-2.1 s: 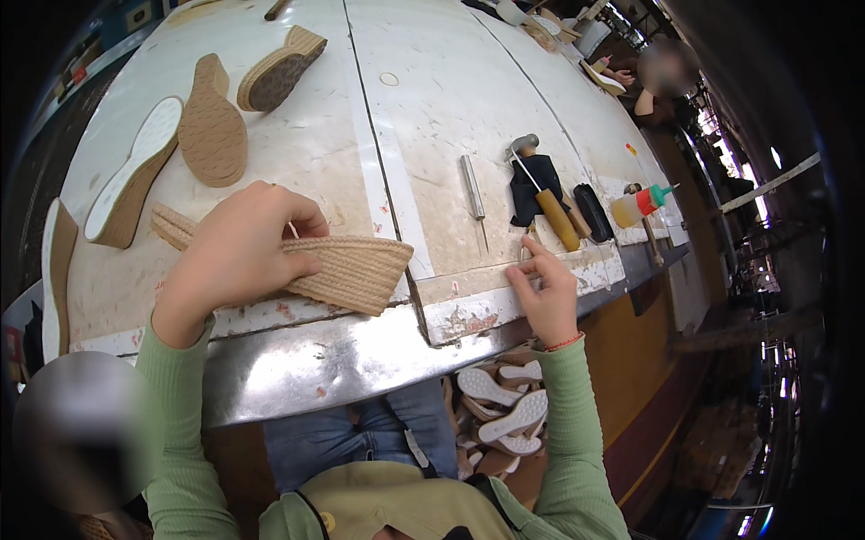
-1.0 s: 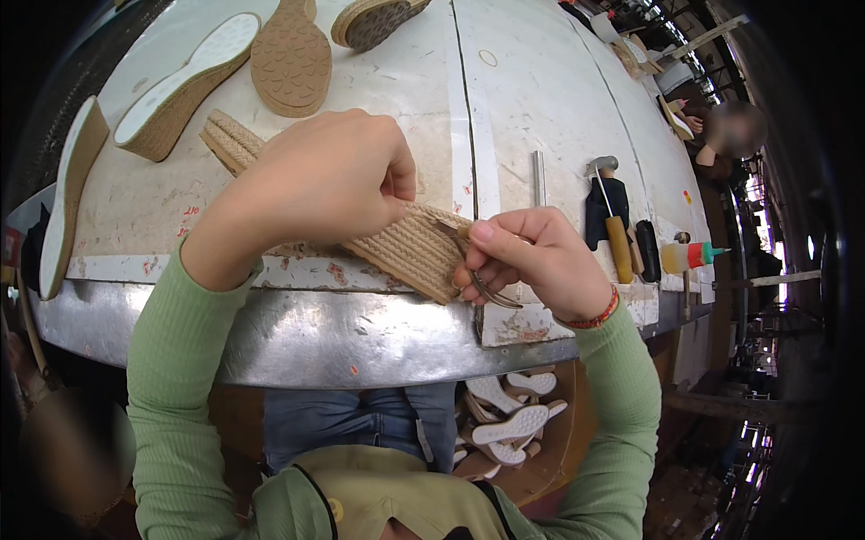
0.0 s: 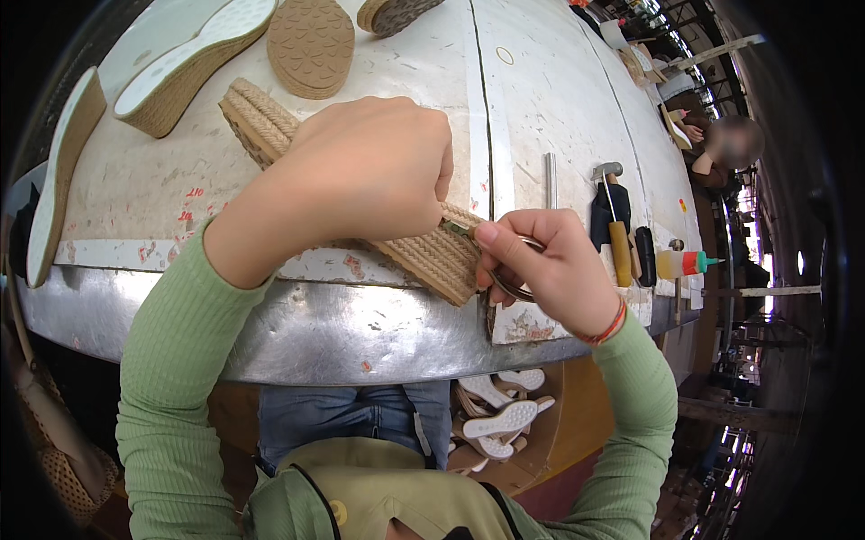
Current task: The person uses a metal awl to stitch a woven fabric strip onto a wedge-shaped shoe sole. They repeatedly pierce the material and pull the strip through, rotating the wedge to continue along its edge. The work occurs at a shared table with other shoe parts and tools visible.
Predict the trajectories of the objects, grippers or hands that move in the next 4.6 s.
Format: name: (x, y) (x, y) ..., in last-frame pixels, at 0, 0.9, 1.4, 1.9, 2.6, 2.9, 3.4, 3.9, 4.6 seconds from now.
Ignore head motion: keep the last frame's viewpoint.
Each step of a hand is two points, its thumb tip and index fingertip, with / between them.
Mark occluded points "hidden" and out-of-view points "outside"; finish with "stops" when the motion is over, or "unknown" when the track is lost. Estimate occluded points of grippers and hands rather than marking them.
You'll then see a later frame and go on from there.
small metal nippers: (493, 252) (495, 261) (493, 262) (490, 265) (540, 217) (593, 215) (594, 221) (594, 229) (594, 229)
metal awl: (551, 189) (551, 189) (551, 189) (551, 189) (551, 189) (551, 189) (555, 183) (563, 237) (552, 261)
left hand: (407, 194)/(405, 191) (402, 188)/(405, 190) (408, 189)/(407, 189) (404, 191)/(408, 189) (404, 193)/(410, 189) (416, 198)/(410, 196) (426, 207)/(430, 198) (405, 221)/(409, 203) (399, 209)/(410, 201)
right hand: (479, 229)/(480, 272) (486, 227)/(485, 274) (483, 231)/(484, 274) (485, 230)/(482, 273) (549, 194)/(530, 235) (584, 213)/(590, 223) (549, 224)/(555, 203) (469, 227)/(497, 221) (456, 238)/(480, 238)

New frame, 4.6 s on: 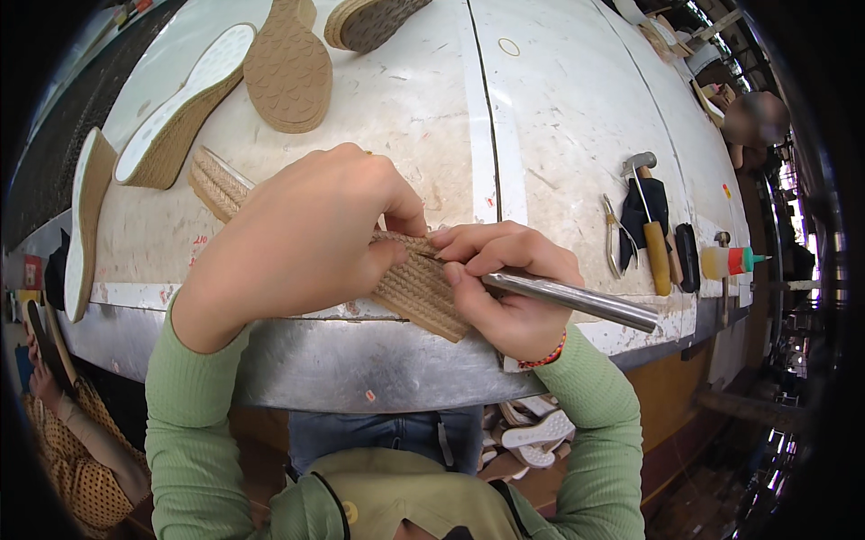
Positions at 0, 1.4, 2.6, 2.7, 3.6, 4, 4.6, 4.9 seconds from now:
jute-wrapped wedge sole: (351, 256) (351, 258) (358, 257) (357, 256) (356, 258) (366, 260) (379, 259) (379, 263)
metal awl: (551, 293) (550, 282) (553, 323) (553, 321) (523, 364) (612, 303) (658, 250) (651, 293)
left hand: (384, 243)/(396, 232) (387, 238)/(395, 229) (388, 237)/(394, 228) (389, 236)/(395, 228) (390, 239)/(395, 229) (399, 239)/(398, 231) (424, 268)/(436, 230) (404, 300)/(451, 211)
right hand: (447, 270)/(471, 269) (448, 261)/(468, 254) (448, 273)/(473, 268) (448, 272)/(473, 266) (440, 282)/(466, 297) (483, 252)/(511, 251) (511, 245)/(540, 230) (510, 260)/(533, 252)

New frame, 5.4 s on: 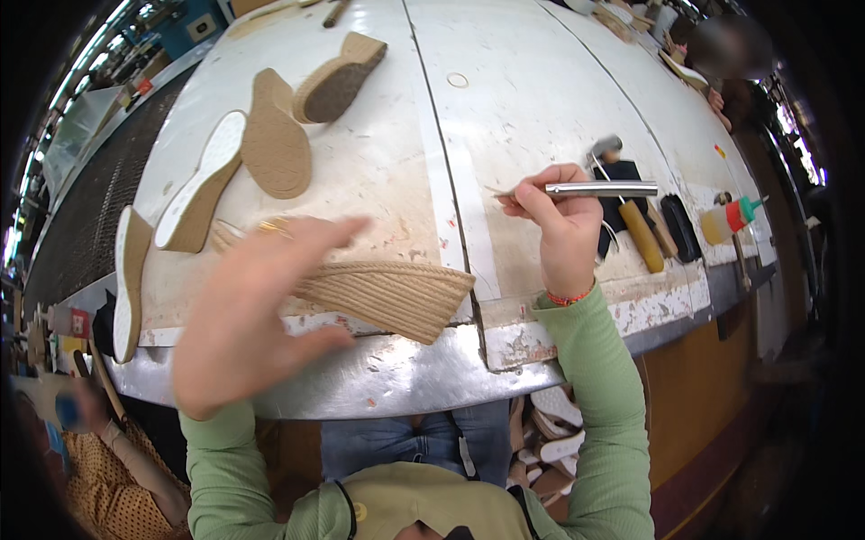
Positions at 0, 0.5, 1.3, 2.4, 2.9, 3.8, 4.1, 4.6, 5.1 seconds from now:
jute-wrapped wedge sole: (351, 289) (331, 279) (347, 282) (350, 285) (347, 287) (348, 285) (359, 288) (364, 212) (387, 252)
metal awl: (588, 189) (576, 188) (547, 301) (551, 284) (550, 282) (545, 263) (549, 247) (590, 243) (596, 243)
left hand: (342, 346)/(372, 234) (425, 329)/(446, 243) (441, 294)/(430, 268) (440, 290)/(430, 269) (440, 291)/(430, 270) (444, 293)/(430, 271) (449, 322)/(435, 266) (388, 303)/(297, 153) (372, 330)/(310, 261)
right hand: (518, 186)/(532, 179) (512, 193)/(522, 186) (470, 288)/(489, 284) (471, 283)/(484, 272) (473, 282)/(489, 269) (466, 273)/(488, 254) (481, 257)/(502, 239) (551, 231)/(560, 219) (556, 238)/(568, 225)

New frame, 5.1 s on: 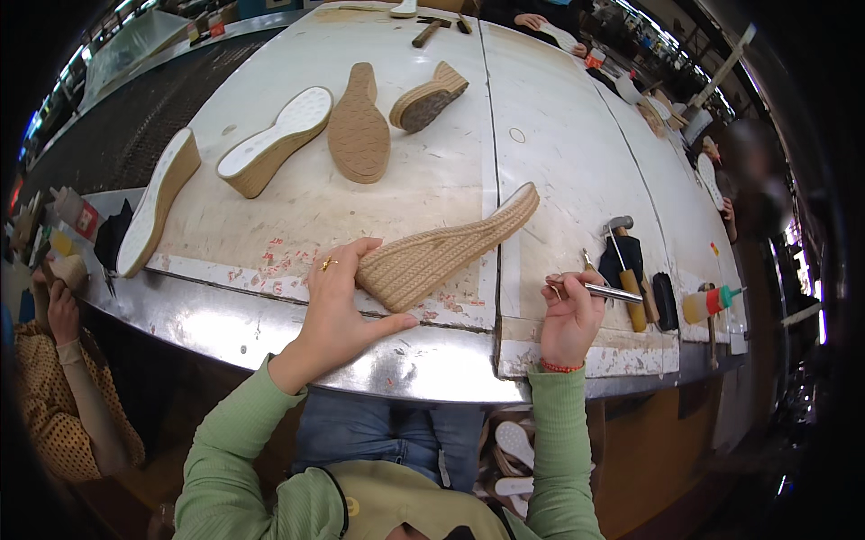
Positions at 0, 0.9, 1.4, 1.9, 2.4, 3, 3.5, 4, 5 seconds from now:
jute-wrapped wedge sole: (439, 254) (429, 256) stops
metal awl: (601, 290) (481, 254) (474, 276) (472, 284) (464, 319) (460, 315) (468, 302) (441, 356) (472, 277)
left hand: (403, 318)/(371, 241) (364, 277)/(389, 250) (368, 279)/(389, 254) (367, 274)/(388, 252) stops
right hand: (571, 280)/(582, 272) (413, 266)/(437, 245) (406, 283)/(431, 262) (404, 284)/(431, 265) (404, 289)/(416, 281) (393, 291)/(416, 279) (396, 288)/(425, 276) (394, 304)/(396, 294) (401, 275)/(431, 257)

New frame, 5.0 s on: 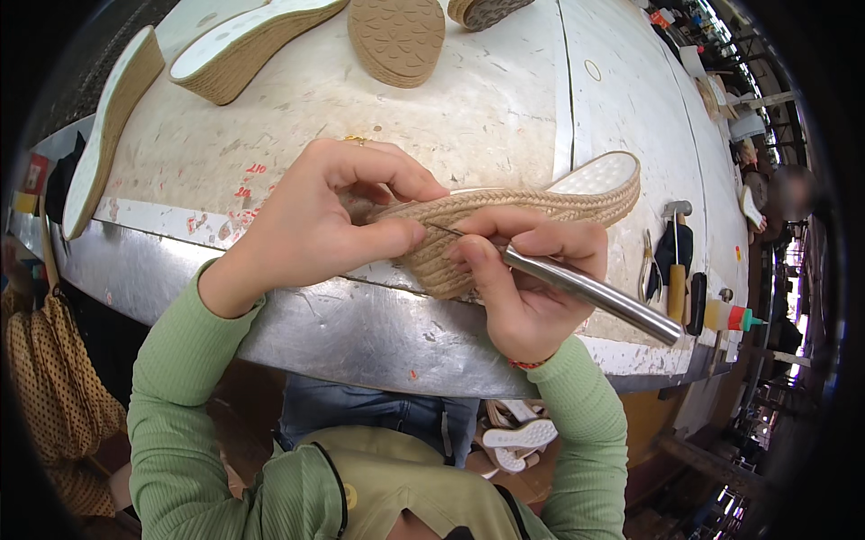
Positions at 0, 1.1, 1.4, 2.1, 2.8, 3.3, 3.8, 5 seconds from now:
metal awl: (574, 283) (570, 283) (570, 280) (578, 273) (573, 265) (597, 279) (579, 285) (559, 310)
right hand: (463, 250)/(520, 237) (458, 245)/(513, 238) (462, 239)/(515, 234) (465, 240)/(523, 224) (458, 237)/(514, 221) (491, 247)/(544, 240) (479, 247)/(528, 245) (461, 255)/(505, 258)

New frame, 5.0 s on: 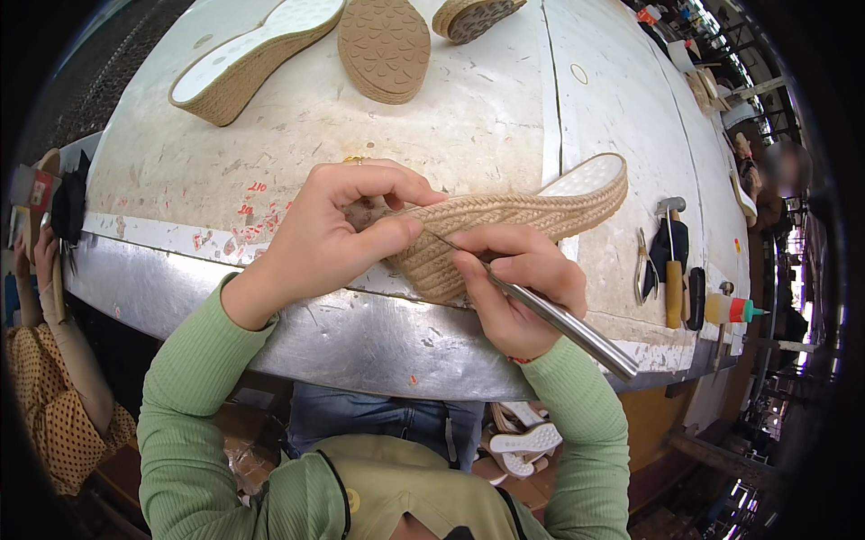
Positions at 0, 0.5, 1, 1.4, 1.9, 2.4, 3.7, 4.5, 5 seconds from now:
metal awl: (547, 310) (542, 323) (550, 310) (573, 281) (564, 280) (567, 277) (574, 267) (580, 237) (577, 236)
right hand: (451, 262)/(492, 263) (443, 265)/(487, 265) (446, 259)/(486, 260) (470, 245)/(517, 244) (465, 245)/(513, 240) (467, 246)/(512, 237) (468, 246)/(516, 228) (468, 233)/(516, 207) (464, 228)/(513, 201)

